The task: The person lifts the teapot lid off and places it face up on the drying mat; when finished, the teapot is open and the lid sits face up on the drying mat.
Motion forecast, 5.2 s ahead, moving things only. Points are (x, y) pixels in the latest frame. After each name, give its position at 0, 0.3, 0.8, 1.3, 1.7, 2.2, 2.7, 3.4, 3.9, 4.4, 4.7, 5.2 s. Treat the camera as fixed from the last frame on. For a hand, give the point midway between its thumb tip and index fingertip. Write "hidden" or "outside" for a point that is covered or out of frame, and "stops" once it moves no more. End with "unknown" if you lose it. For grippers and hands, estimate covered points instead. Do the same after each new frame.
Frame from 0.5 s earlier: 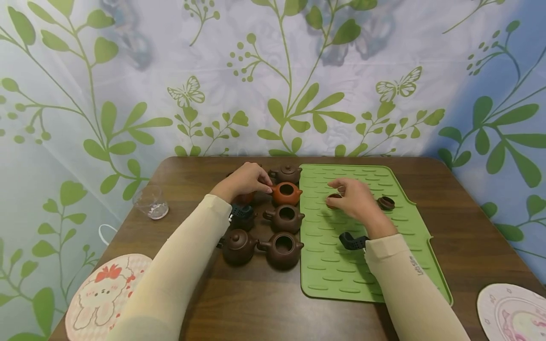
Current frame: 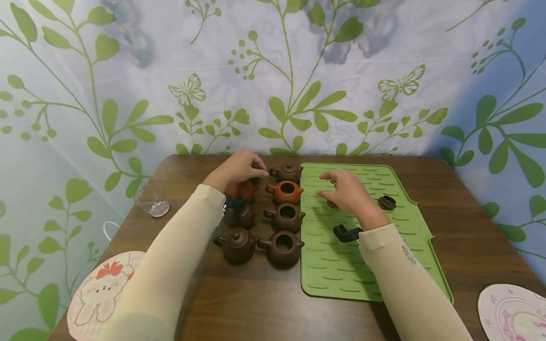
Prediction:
small dark brown teapot lid: (288, 170) (288, 170) (288, 170) (289, 170) (289, 169) (289, 170) (289, 168) (305, 159) (308, 158) (315, 154) (330, 159) (352, 179)
left hand: (271, 175) (273, 165) (279, 165) (280, 170) stops
right hand: (322, 185) (312, 178) (298, 169) (293, 165) (291, 166) (290, 165) (291, 164) (306, 158) (312, 153) (318, 150) (335, 154) (352, 178)

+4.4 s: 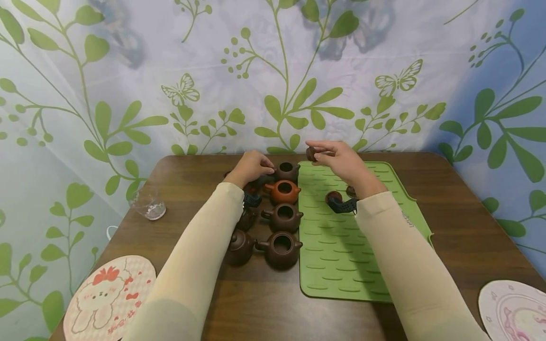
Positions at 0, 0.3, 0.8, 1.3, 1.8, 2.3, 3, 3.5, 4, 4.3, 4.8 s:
small dark brown teapot lid: (311, 153) (327, 158) (350, 178) (358, 200) (362, 210) stops
right hand: (315, 149) (332, 153) (350, 176) (358, 201) (362, 212) (361, 214) (362, 213) (365, 207) (363, 199) (359, 196) (357, 192)

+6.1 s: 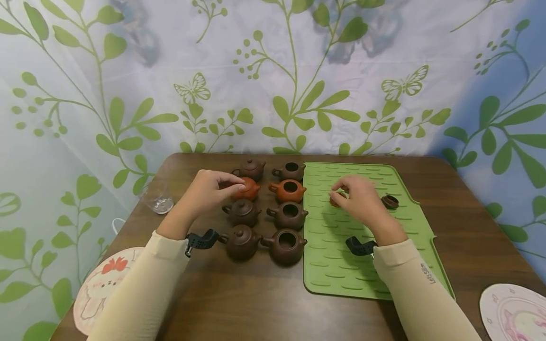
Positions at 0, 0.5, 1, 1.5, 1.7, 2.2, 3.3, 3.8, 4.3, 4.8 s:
brown clay teapot lid: (241, 235) (241, 235) (241, 235) (239, 235) (238, 235) (238, 235) (237, 232) (234, 225) (241, 218) (267, 196)
left hand: (248, 188) (230, 220) (227, 231) (232, 237) stops
right hand: (335, 194) (271, 215) (239, 236) (240, 236) (239, 236) (239, 237) (237, 234) (230, 222) (233, 214) (266, 197)

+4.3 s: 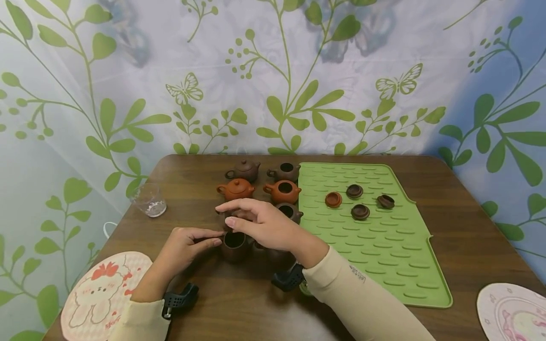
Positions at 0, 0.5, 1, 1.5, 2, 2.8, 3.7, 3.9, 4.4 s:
brown clay teapot lid: (234, 220) (261, 197) (308, 193) (348, 194) (338, 214) (328, 217) stops
right hand: (225, 216) (259, 198) (303, 192) (343, 192) (336, 213) (326, 217) stops

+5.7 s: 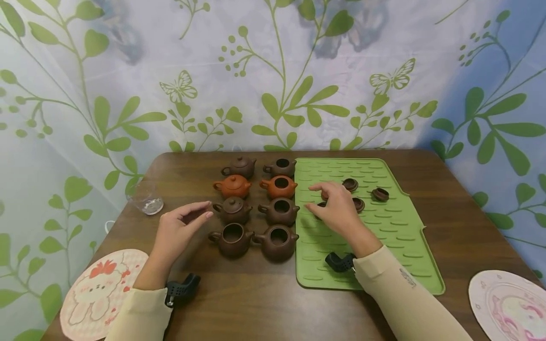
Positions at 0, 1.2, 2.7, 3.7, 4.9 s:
brown clay teapot lid: (233, 205) (232, 204) (229, 204) (225, 204) (325, 183)
left hand: (214, 210) (223, 202) stops
right hand: (310, 197) (229, 202) (230, 202) (225, 199) (322, 181)

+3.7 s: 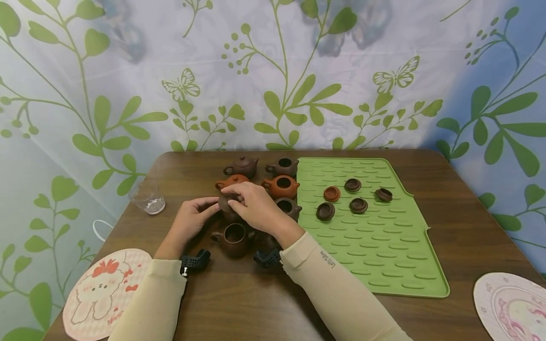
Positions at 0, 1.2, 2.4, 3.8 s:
brown clay teapot lid: (228, 202) (328, 181) (388, 215) (389, 216)
right hand: (228, 196) (326, 179) (388, 215) (388, 213)

